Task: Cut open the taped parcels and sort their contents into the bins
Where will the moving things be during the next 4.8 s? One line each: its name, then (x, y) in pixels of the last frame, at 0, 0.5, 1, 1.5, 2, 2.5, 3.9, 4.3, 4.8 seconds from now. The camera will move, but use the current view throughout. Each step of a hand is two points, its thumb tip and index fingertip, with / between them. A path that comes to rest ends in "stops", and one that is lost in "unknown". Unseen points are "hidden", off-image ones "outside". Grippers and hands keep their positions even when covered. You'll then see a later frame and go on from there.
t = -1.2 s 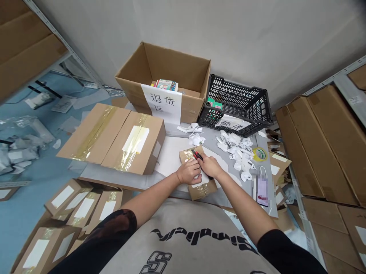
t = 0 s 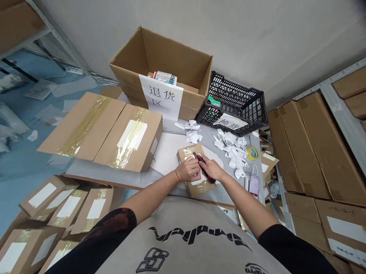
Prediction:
red and black utility knife: (205, 167) (214, 150) (216, 168) (225, 173) (223, 175) (222, 176) (233, 176) (220, 174) (225, 182)
left hand: (199, 171)/(197, 174) (200, 173)/(197, 174) (197, 166)/(196, 147) (204, 167)/(215, 161) (204, 168)/(214, 163) (207, 188)/(214, 164) (207, 184)/(213, 163) (205, 171)/(207, 164) (204, 163)/(208, 162)
right hand: (199, 161)/(199, 163) (206, 156)/(210, 151) (213, 167)/(212, 167) (228, 176)/(224, 172) (228, 179)/(222, 172) (228, 182)/(221, 173) (232, 178)/(231, 173) (224, 174)/(224, 169) (211, 182)/(213, 174)

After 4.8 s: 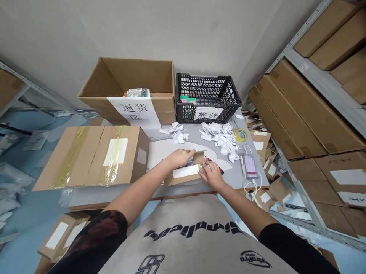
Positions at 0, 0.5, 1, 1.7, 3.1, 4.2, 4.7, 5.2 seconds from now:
small taped cardboard parcel: (186, 169) (184, 166) (184, 166) (186, 163) (186, 172) (187, 160) (181, 162) (182, 160)
red and black utility knife: (214, 165) (214, 165) (214, 165) (214, 165) (214, 165) (212, 164) (180, 160) (198, 162)
left hand: (188, 157)/(193, 155) (188, 173)/(192, 161) (188, 180)/(193, 171) (190, 175)/(196, 164) (171, 152)/(173, 165) (183, 172)/(183, 156) (173, 169)/(166, 151) (172, 167)/(166, 151)
right hand: (200, 172)/(201, 165) (195, 179)/(195, 166) (194, 164)/(192, 151) (194, 148)/(194, 149) (196, 151)/(198, 160) (213, 167)/(213, 161) (187, 162)/(180, 157) unknown

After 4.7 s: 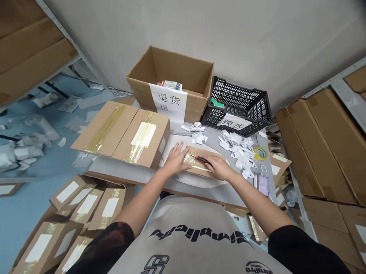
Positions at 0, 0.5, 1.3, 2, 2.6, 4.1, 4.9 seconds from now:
small taped cardboard parcel: (200, 162) (202, 161) (210, 161) stops
red and black utility knife: (203, 161) (218, 168) (239, 178) (237, 173) (238, 176) stops
left hand: (191, 167)/(188, 148) (191, 165)/(187, 148) (216, 179)/(225, 156) stops

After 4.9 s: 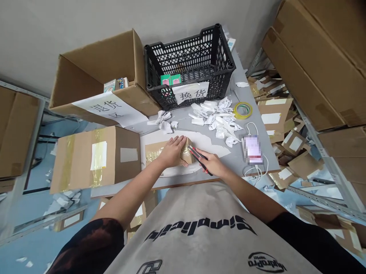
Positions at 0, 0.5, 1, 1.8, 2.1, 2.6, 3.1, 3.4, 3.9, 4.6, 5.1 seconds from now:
red and black utility knife: (201, 160) (200, 160) (206, 160) (196, 140) (198, 139) (202, 151) (201, 160) (201, 162) (198, 166) (195, 145) (177, 145)
left hand: (187, 168)/(186, 138) (187, 168)/(186, 138) (186, 167)/(186, 138) (186, 167)/(188, 139) (187, 168)/(188, 140) (189, 164)/(188, 141) (186, 169)/(187, 140) (186, 169)/(187, 140) (186, 169)/(187, 141) (181, 169)/(176, 149) (168, 173)/(164, 161)
right hand: (199, 158)/(196, 149) (201, 161)/(197, 152) (206, 161)/(203, 151) (189, 150)/(194, 140) (191, 149)/(195, 141) (200, 154)/(199, 146) (200, 161)/(197, 151) (200, 160)/(196, 150) (198, 166)/(193, 157) (189, 152)/(195, 141) (179, 154)/(182, 150)

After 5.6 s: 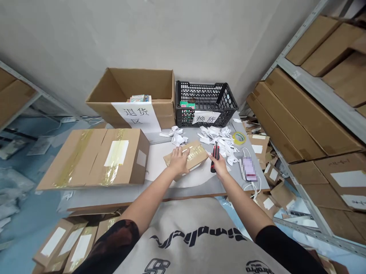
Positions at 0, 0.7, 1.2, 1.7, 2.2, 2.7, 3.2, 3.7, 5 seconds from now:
red and black utility knife: (215, 157) (217, 173) (215, 169) (215, 171) (214, 168) (213, 166) (211, 166) (211, 165) (218, 181)
left hand: (188, 174)/(189, 149) (195, 178)/(201, 154) (196, 177)/(201, 153) (196, 179)/(200, 153) (196, 178)/(200, 154) stops
right hand: (211, 154)/(212, 155) (216, 170)/(213, 165) (214, 167)/(210, 161) (214, 168)/(209, 162) (215, 169)/(210, 162) (214, 167)/(210, 161) (212, 167)/(208, 161) (214, 166)/(210, 160) (216, 176)/(210, 170)

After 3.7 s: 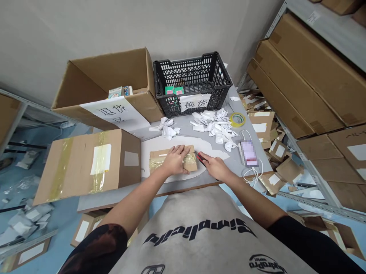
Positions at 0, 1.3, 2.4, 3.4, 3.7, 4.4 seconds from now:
small taped cardboard parcel: (173, 161) (174, 160) (174, 160) (166, 165) stops
red and black utility knife: (202, 159) (210, 175) (215, 174) (164, 160) stops
left hand: (187, 175)/(189, 148) (188, 176)/(191, 150) (188, 175)/(192, 150) (163, 176)/(162, 167) stops
right hand: (204, 160)/(200, 153) (207, 171)/(202, 164) (209, 169)/(208, 159) (167, 163)/(156, 158) stops

